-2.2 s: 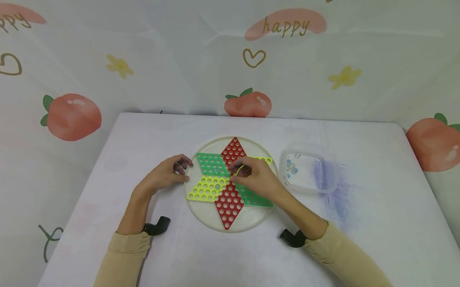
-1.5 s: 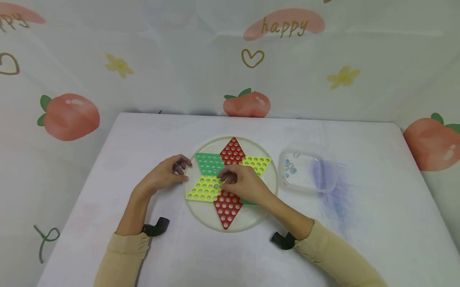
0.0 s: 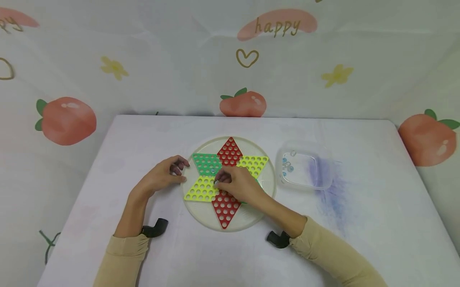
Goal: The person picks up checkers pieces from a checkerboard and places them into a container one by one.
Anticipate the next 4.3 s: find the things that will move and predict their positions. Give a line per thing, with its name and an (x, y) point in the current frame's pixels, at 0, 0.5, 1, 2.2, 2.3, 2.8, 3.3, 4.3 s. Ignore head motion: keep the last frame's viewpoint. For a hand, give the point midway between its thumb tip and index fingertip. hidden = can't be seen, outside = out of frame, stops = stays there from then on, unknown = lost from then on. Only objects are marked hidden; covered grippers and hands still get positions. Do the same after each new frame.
clear blue glass marble: (216, 183) (219, 183) (230, 177) (265, 161) (269, 160) (286, 158) (293, 155) (290, 159)
right hand: (213, 186) (215, 185) (225, 179) (263, 163) (267, 163) (285, 159) (291, 157) (290, 160)

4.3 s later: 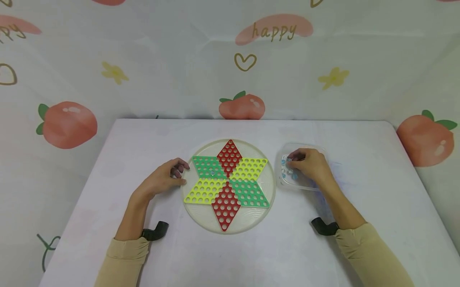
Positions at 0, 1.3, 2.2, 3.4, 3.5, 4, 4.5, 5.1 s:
right hand: (289, 162) (287, 154) (265, 154) (233, 163) (230, 164) (219, 169) (213, 169) (210, 173)

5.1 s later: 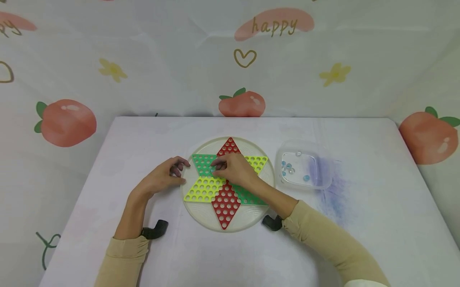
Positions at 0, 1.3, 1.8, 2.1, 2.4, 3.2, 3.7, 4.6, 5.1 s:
clear blue glass marble: (212, 171) (214, 169) (221, 166) (227, 161) (234, 160) (255, 158) (271, 157) (293, 153) (290, 155)
right hand: (210, 172) (211, 172) (218, 168) (224, 163) (231, 163) (253, 160) (270, 158) (291, 155) (289, 157)

